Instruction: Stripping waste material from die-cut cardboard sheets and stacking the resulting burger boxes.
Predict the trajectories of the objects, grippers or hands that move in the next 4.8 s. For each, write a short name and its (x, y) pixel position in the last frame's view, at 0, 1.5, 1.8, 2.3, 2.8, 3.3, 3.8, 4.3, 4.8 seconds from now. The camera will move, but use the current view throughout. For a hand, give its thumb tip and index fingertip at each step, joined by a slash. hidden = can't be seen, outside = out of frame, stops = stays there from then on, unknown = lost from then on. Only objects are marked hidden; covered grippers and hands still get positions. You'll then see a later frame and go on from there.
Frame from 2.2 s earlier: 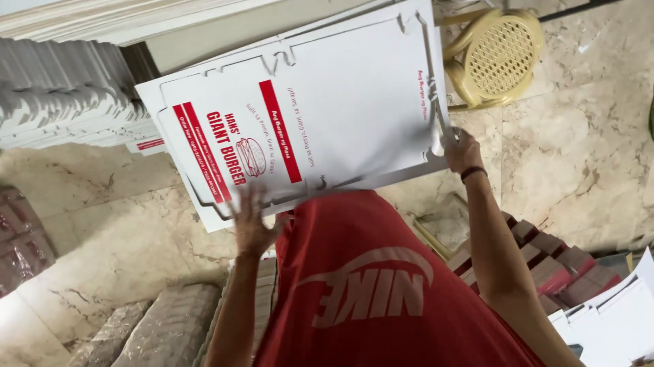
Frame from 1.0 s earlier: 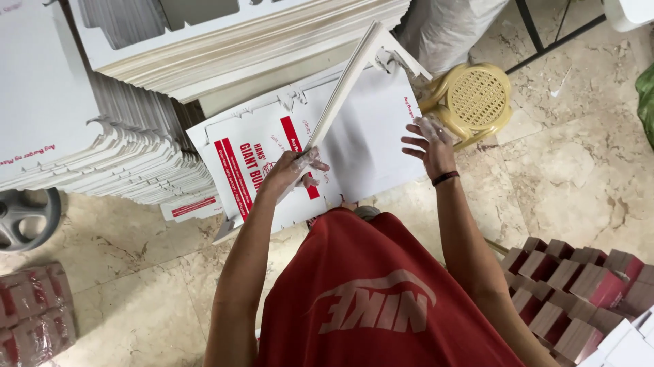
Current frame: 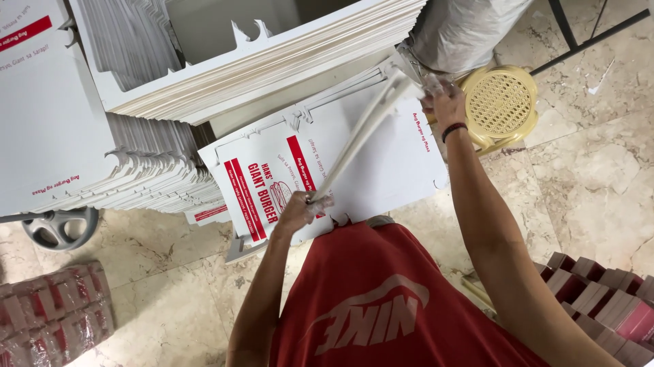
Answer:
white cardboard waste frames: (342, 153) (317, 152) (316, 154) (320, 151) (321, 156) (319, 156) (317, 157) (319, 155) (327, 150)
left hand: (334, 199)/(332, 204) (224, 149)/(200, 129) (222, 145)/(213, 135) (219, 141)/(213, 133) (217, 143)/(215, 140) (219, 141)/(217, 135) (227, 175)/(212, 184) (229, 201)/(224, 206) (216, 203)/(216, 206)
right hand: (431, 76)/(434, 78) (399, 72)/(407, 64) (401, 75)/(407, 67) (405, 71)/(402, 59) (406, 73)/(408, 67) (404, 72)/(405, 60) (424, 89)/(430, 95) (404, 76)/(409, 74) (425, 71)/(426, 74)

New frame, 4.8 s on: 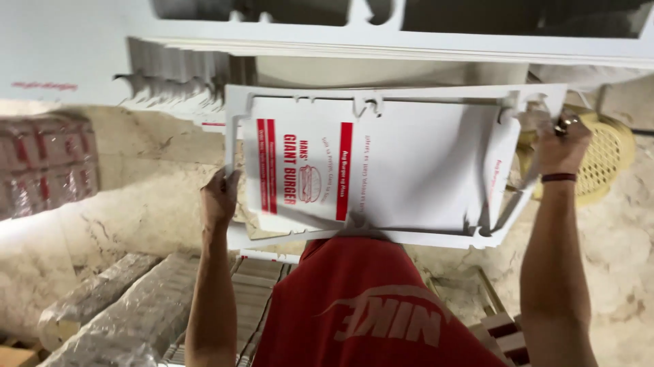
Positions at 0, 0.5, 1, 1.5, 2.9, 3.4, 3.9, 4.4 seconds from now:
white cardboard waste frames: (383, 166) (367, 162) (369, 163) (382, 187) hidden hidden outside outside
left hand: (238, 173)/(237, 173) (246, 169)/(238, 164) (246, 173)/(240, 172) (209, 198)/(204, 215) unknown
right hand: (544, 119)/(544, 126) (535, 157)/(534, 157) (510, 168)/(529, 165) (565, 194)/(560, 191) unknown

